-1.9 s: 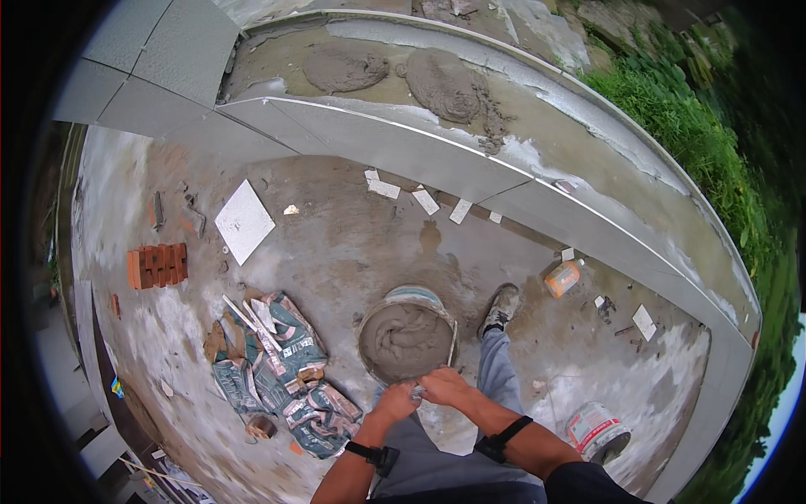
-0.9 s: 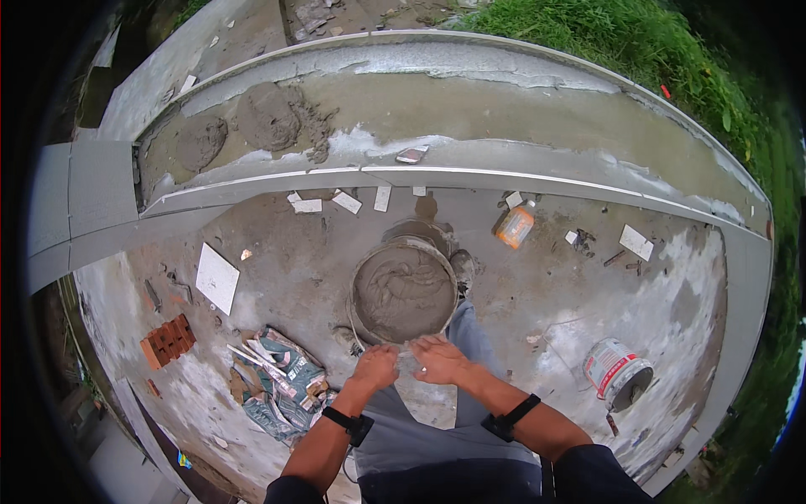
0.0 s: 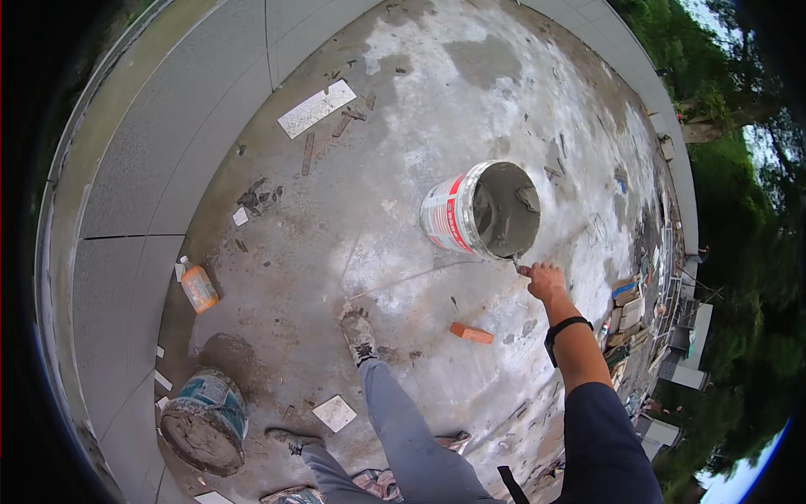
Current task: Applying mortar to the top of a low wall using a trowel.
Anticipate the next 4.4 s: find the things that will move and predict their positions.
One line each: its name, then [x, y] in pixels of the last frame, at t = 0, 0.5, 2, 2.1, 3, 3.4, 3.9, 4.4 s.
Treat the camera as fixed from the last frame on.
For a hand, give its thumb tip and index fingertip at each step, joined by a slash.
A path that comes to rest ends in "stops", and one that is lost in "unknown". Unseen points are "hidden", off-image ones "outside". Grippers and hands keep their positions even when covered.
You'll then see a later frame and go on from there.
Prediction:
red-handled trowel: [514, 257] [532, 262] [224, 435] [224, 437] [99, 412] [197, 417] [230, 436] [208, 457]
left hand: outside/[311, 501] [308, 489]/[313, 492] outside outside outside outside outside outside/[263, 501]
right hand: [536, 282]/[538, 272] [541, 328]/[542, 321] [250, 447]/[247, 435] [250, 451]/[247, 439] [129, 460]/[117, 451] [199, 429]/[194, 421] [250, 450]/[249, 439] [230, 480]/[227, 471]

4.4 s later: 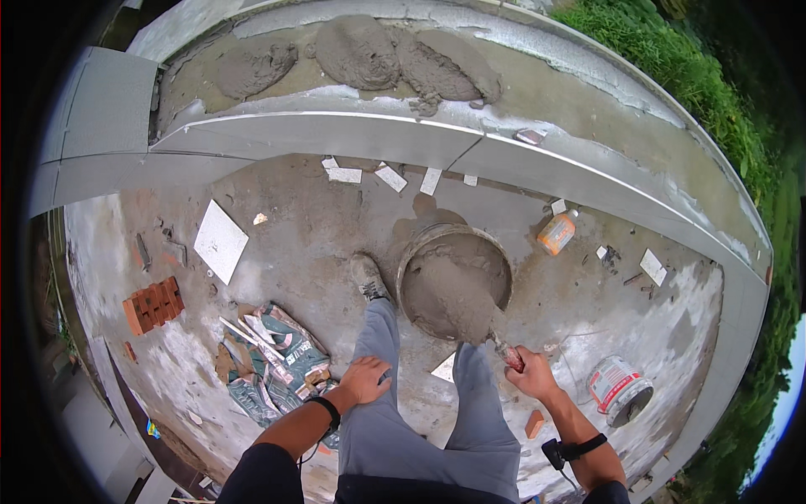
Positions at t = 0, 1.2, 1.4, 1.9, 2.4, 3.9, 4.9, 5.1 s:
red-handled trowel: [476, 315] [501, 279] [468, 296] [461, 303] [472, 260] [447, 301] [288, 55] [269, 38]
left hand: [389, 380]/[388, 366] [396, 386]/[396, 372] [382, 387]/[383, 374] [392, 380]/[392, 368] [391, 372]/[390, 357] [346, 365]/[350, 351] [214, 295]/[218, 300] [209, 294]/[214, 300]
right hand: [510, 369]/[518, 362] [524, 297]/[527, 293] [493, 316]/[492, 309] [488, 344]/[493, 336] [526, 355]/[535, 337] [460, 330]/[467, 326] [304, 121]/[320, 96] [299, 89]/[302, 69]

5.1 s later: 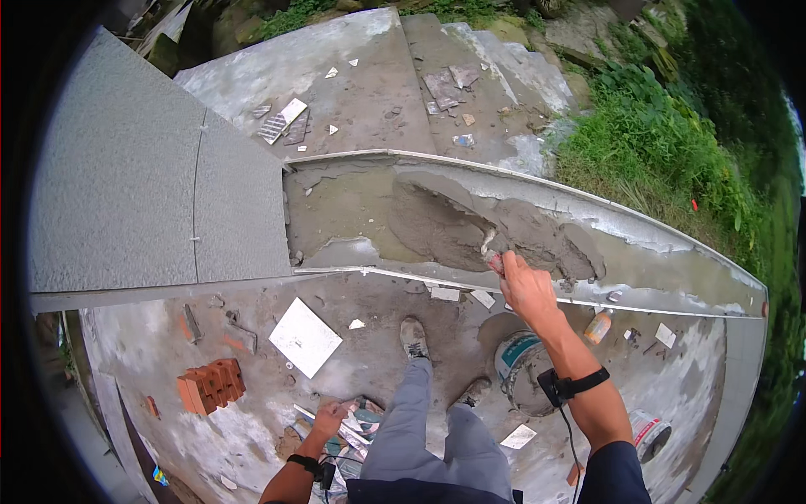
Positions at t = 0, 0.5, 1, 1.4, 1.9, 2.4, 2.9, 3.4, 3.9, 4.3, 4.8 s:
red-handled trowel: [469, 220] [581, 393] [523, 393] [515, 390] [532, 399] [596, 315] [617, 340] [540, 388] [522, 382] [551, 402] [588, 280]
left hand: [345, 409]/[346, 413] [387, 403]/[379, 407] [416, 416]/[407, 416] [430, 410]/[421, 410] [411, 396]/[400, 392] [347, 362]/[344, 364] [333, 372]/[329, 369] [394, 406]/[368, 371] [390, 412]/[372, 383] [386, 382]/[380, 368] [344, 375]/[339, 365]
right hand: [510, 284]/[517, 272] [588, 433]/[594, 425] [533, 412]/[534, 409] [513, 415]/[517, 414] [516, 433]/[519, 435] [572, 368]/[577, 361] [582, 396]/[596, 388] [546, 408]/[548, 409] [507, 410]/[507, 412] [526, 435]/[527, 439] [567, 340]/[578, 333]

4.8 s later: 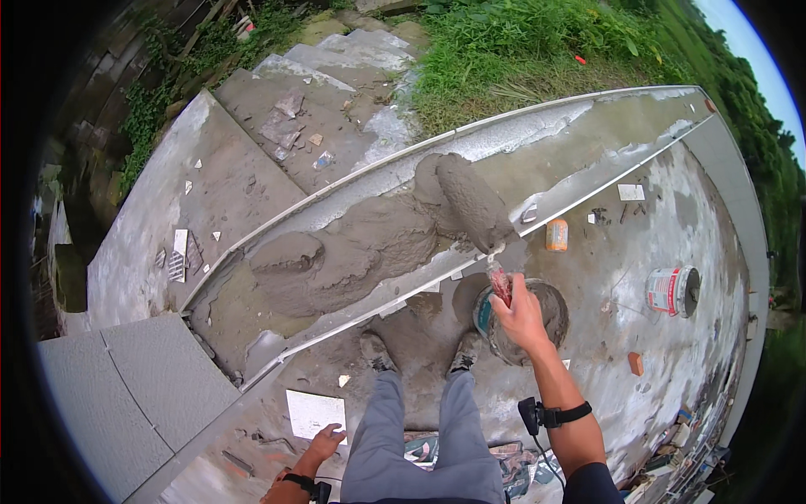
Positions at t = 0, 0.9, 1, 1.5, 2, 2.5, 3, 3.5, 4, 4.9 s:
red-handled trowel: [482, 227] [539, 326] [520, 324] [514, 339] [554, 343] [437, 256] [558, 332] [515, 336] [519, 333] [350, 298]
left hand: [346, 435]/[340, 427] [397, 443]/[368, 422] [393, 439]/[361, 417] [395, 429]/[368, 412] [362, 423]/[351, 411] [342, 442]/[337, 434] [391, 448]/[373, 429] [403, 437]/[374, 417] [398, 435]/[374, 418] [354, 439]/[348, 432]
right hand: [497, 302]/[508, 286] [557, 340]/[559, 339] [535, 341]/[539, 337] [514, 373]/[518, 375] [550, 403]/[557, 400] [443, 343]/[458, 319] [580, 362]/[586, 357] [528, 352]/[533, 351] [520, 366]/[524, 368] [385, 374]/[392, 355]

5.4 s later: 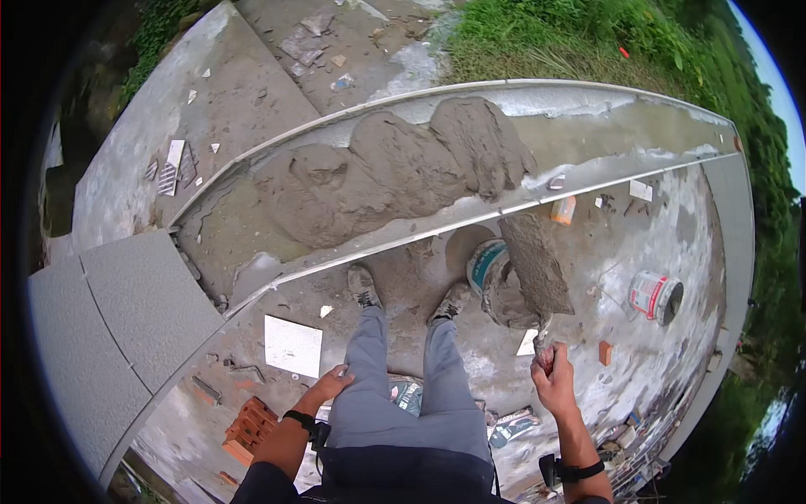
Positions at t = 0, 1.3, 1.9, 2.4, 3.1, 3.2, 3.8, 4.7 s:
red-handled trowel: [542, 287] [509, 293] [569, 295] [544, 191] [514, 284] [513, 286] [521, 298] [460, 224]
left hand: [353, 381]/[343, 370] [379, 369]/[357, 350] [357, 365]/[348, 352] [327, 373]/[320, 364] [370, 383]/[343, 358] [370, 382]/[343, 357] [372, 376]/[353, 358] [340, 385]/[330, 372]
right hand: [535, 364]/[547, 347] [503, 324]/[507, 325] [554, 364]/[560, 358] [524, 275]/[541, 262] [526, 296]/[527, 295] [522, 297]/[523, 296] [513, 337]/[517, 338] [512, 291]/[519, 269]

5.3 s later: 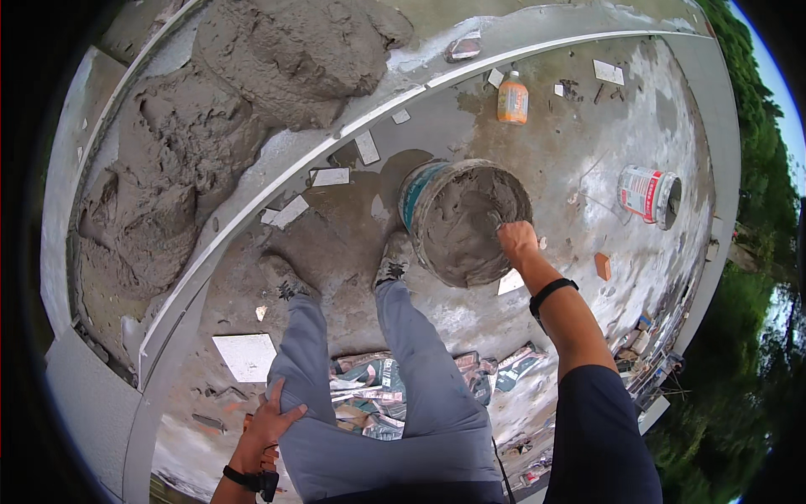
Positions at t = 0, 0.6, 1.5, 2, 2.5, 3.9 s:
red-handled trowel: [489, 220] [452, 242] [436, 319] [123, 265] [124, 303] [307, 85]
left hand: [305, 413]/[280, 382] [302, 397]/[269, 366] [286, 398]/[278, 380] [266, 419]/[263, 406] [271, 405]/[271, 392] [262, 399]/[262, 388]
right hand: [507, 241]/[509, 240] [461, 266]/[467, 263] [471, 434]/[488, 421] [192, 373]/[180, 340] [147, 344]/[161, 328] [367, 99]/[355, 155]

